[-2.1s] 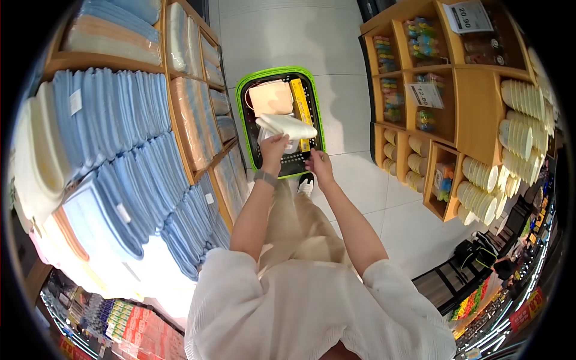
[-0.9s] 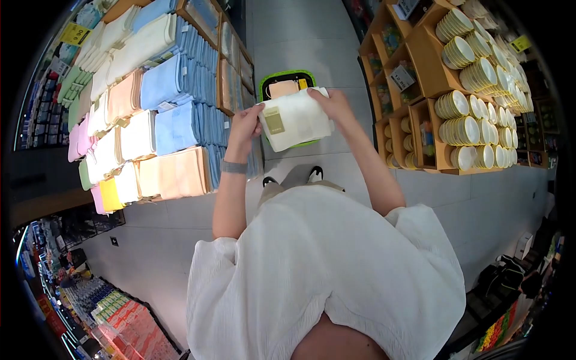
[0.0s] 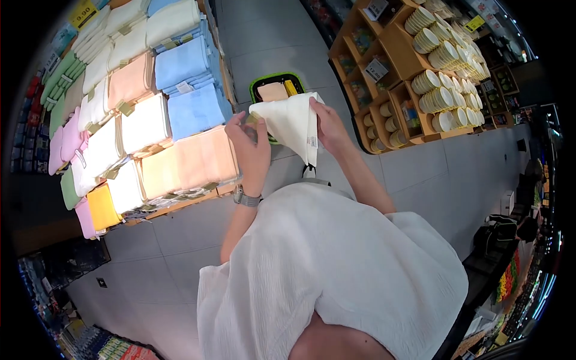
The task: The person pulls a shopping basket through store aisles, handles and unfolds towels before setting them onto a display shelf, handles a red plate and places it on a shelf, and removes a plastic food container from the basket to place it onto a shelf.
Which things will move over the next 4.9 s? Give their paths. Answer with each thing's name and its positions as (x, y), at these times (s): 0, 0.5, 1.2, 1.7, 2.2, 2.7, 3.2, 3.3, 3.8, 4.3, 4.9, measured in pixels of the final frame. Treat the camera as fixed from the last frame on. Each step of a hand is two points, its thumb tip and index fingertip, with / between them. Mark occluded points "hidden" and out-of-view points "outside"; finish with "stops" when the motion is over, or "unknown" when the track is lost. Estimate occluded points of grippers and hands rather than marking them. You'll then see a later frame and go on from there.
cream white towel: (290, 121) (303, 98) (312, 84) (318, 90) (304, 124) (309, 127) (325, 103) (325, 83) (315, 90) (307, 88) (313, 89)
left hand: (266, 123)/(254, 117) (294, 123)/(292, 113) (320, 104)/(307, 83) (312, 96)/(308, 89) (262, 101)/(260, 108) (264, 109)/(269, 112) (285, 90)/(282, 89) (286, 86)/(280, 84) (276, 73)/(273, 82) (254, 60)/(255, 68) (306, 83)/(289, 62)
right hand: (313, 99)/(299, 103) (328, 87)/(312, 87) (321, 83)/(306, 90) (313, 95)/(306, 99) (349, 108)/(342, 109) (356, 107)/(349, 108) (361, 88)/(354, 88) (371, 84)/(364, 85) (355, 72)/(351, 75) (353, 57)/(347, 61) (317, 67)/(314, 71)

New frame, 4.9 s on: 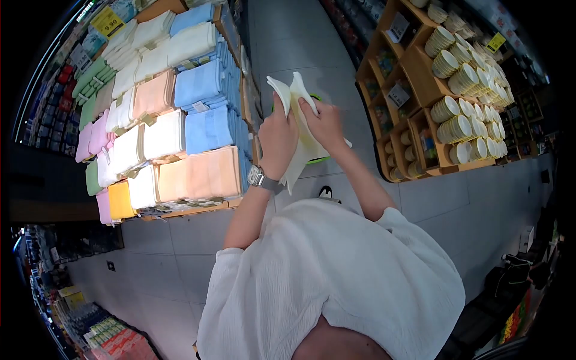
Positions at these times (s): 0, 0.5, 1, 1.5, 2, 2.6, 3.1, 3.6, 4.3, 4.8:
cream white towel: (301, 121) (300, 111) (311, 119) (300, 119) (306, 116) (296, 127) (303, 161) (309, 149) (309, 138) (306, 133)
left hand: (294, 115)/(278, 95) (315, 143)/(303, 115) (280, 102)/(280, 95) (271, 97)/(274, 95) (288, 107)/(281, 95) (277, 102)/(278, 104) (283, 141)/(285, 142) (289, 146)/(290, 132) (289, 140)/(288, 125) (288, 113)/(282, 115)
right hand: (304, 100)/(304, 103) (321, 105)/(313, 111) (345, 103)/(332, 108) (324, 107)/(320, 92) (327, 99)/(321, 89) (313, 115)/(310, 115) (317, 139)/(323, 137) (325, 126)/(325, 126) (326, 135)/(325, 123) (326, 112)/(326, 113)

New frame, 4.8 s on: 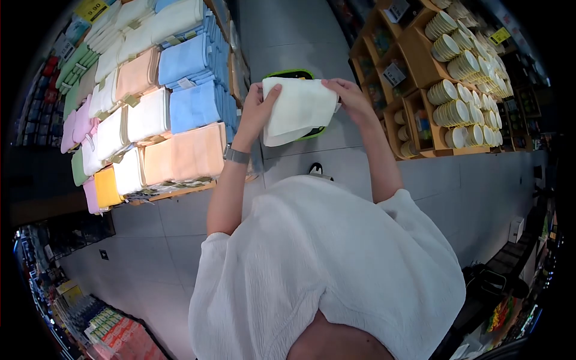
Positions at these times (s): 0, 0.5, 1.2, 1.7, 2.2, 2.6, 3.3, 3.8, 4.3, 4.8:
cream white towel: (299, 108) (303, 109) (307, 108) (301, 96) (289, 92) (276, 112) (262, 126) (257, 149) (249, 153) (256, 135)
left hand: (280, 86)/(273, 88) (267, 93)/(277, 97) (276, 96)/(277, 95) (273, 92)/(276, 94) (267, 119)/(267, 113) (251, 122)/(251, 114) (239, 114)/(233, 110) (218, 141)/(226, 139) (217, 162)/(218, 142) (233, 143)/(234, 138)
right hand: (321, 86)/(320, 87) (316, 81)/(315, 79) (327, 90)/(330, 83) (319, 82)/(327, 80) (320, 83)/(307, 85) (300, 112)/(298, 98) (286, 126)/(284, 113) (275, 133)/(275, 133) (276, 137)/(276, 135) (277, 129)/(279, 126)

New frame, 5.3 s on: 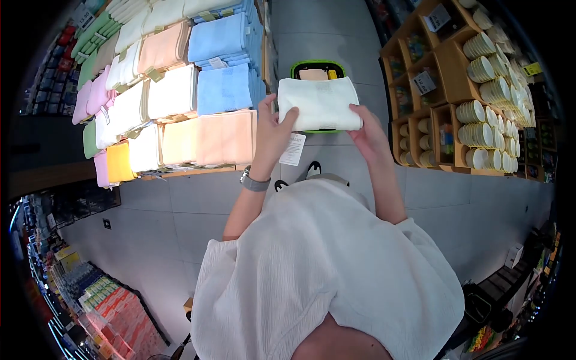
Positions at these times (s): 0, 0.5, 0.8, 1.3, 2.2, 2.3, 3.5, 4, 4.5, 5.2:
cream white towel: (319, 104) (316, 89) (309, 77) (284, 76) (171, 123) (171, 130) (168, 92) stops
left hand: (295, 110)/(278, 99) (308, 118)/(293, 101) (302, 118)/(293, 106) (253, 108)/(251, 105) (138, 148)/(132, 140) (142, 150)/(139, 145) (140, 113)/(138, 112) (141, 113)/(136, 113) (158, 99)/(148, 91) (312, 124)/(313, 121)
right hand: (353, 106)/(346, 102) (346, 88)/(342, 82) (341, 78)/(337, 70) (330, 67)/(319, 63) (191, 120)/(201, 110) (177, 130)/(185, 122) (177, 102)/(185, 94) (178, 103)/(188, 95) (172, 116)/(173, 101) (321, 119)/(321, 120)

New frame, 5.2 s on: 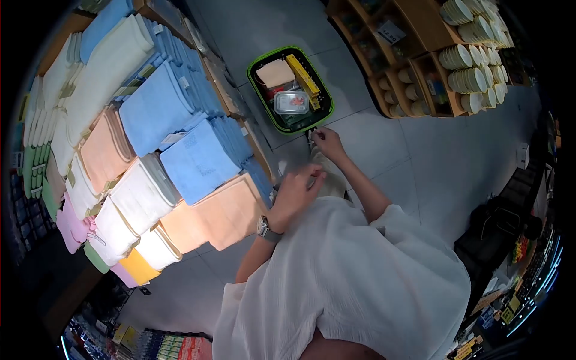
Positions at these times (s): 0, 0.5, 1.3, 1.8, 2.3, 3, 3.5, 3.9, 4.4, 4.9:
peach towel: (275, 73) (275, 73) (276, 73) (280, 73) (311, 92) (334, 126) (343, 166) (351, 163) (373, 178) (384, 206)
left hand: (321, 175)/(319, 169) (318, 119)/(318, 122) (276, 83)/(264, 86) (276, 77)/(271, 80) (305, 88)/(299, 90) (316, 132)/(307, 134) (318, 175)/(315, 174) (333, 197)/(331, 183) (355, 228)/(345, 207) (378, 247)/(363, 229)
right hand: (313, 136)/(314, 136) (323, 107)/(326, 110) (291, 81)/(295, 75) (292, 76)/(295, 77) (331, 96)/(330, 101) (360, 124)/(355, 127) (379, 169)/(367, 165) (388, 193)/(378, 183) (413, 219)/(410, 205) (415, 230)/(419, 219)

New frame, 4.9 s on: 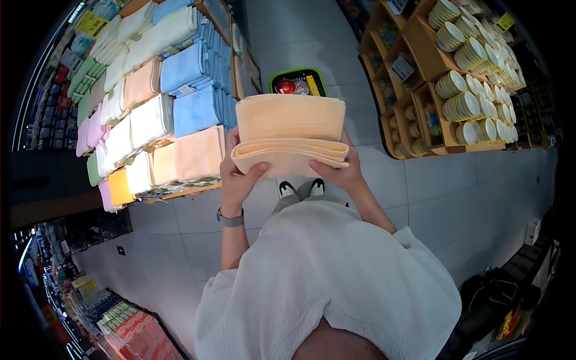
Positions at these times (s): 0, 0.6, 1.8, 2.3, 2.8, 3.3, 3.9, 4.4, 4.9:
peach towel: (290, 135) (289, 133) (288, 148) (293, 156) (294, 157) (292, 148) (296, 148) (288, 159) (290, 141)
left hand: (265, 154)/(255, 133) (265, 144)/(260, 133) (248, 120)/(262, 124) (259, 124)/(269, 135) (260, 125)/(270, 136) (262, 125)/(269, 133) (270, 126)/(264, 117) (261, 143)/(267, 146) (269, 144)/(268, 146)
right hand: (310, 155)/(309, 137) (308, 141)/(308, 122) (317, 127)/(304, 130) (306, 142)/(306, 118) (312, 148)/(312, 133) (315, 143)/(323, 139) (316, 129)/(319, 127) (306, 148)/(300, 151) (309, 132)/(305, 137)

